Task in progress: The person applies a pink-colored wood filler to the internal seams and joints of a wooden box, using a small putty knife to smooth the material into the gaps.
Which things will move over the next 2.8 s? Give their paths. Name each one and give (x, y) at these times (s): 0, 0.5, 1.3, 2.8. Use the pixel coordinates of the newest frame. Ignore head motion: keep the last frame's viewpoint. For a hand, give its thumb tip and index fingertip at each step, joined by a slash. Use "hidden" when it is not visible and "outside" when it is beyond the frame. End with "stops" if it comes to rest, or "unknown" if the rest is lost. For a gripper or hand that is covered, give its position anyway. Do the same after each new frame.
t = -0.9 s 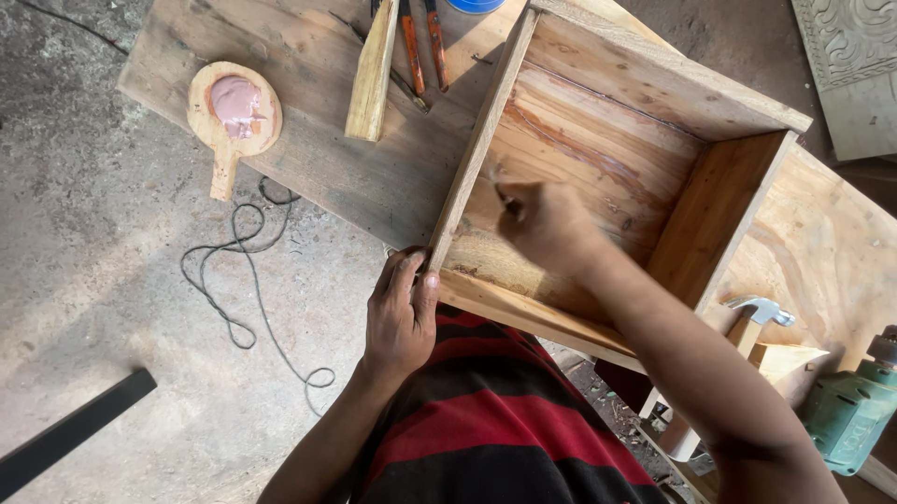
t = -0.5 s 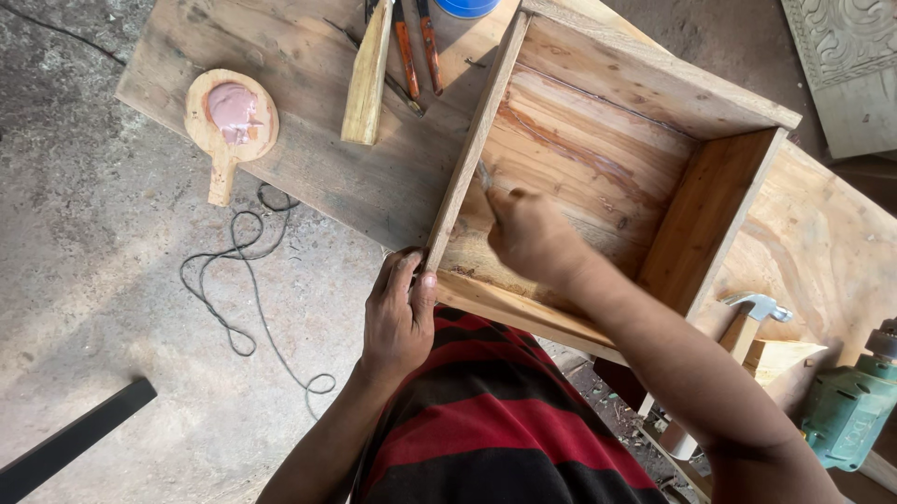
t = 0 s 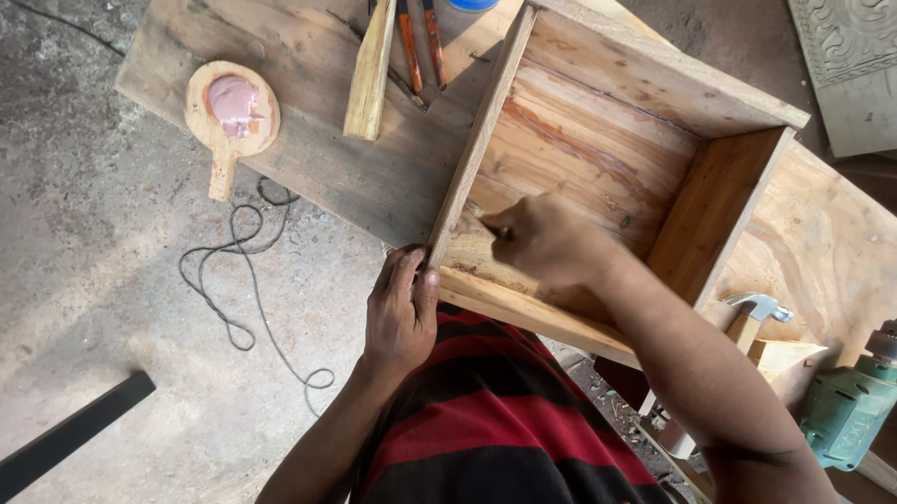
small metal putty knife: (489, 224) (509, 156) (539, 153) (516, 216)
right hand: (501, 238)/(488, 224) (512, 191)/(501, 172) (562, 177)/(541, 147) (532, 242)/(508, 213)

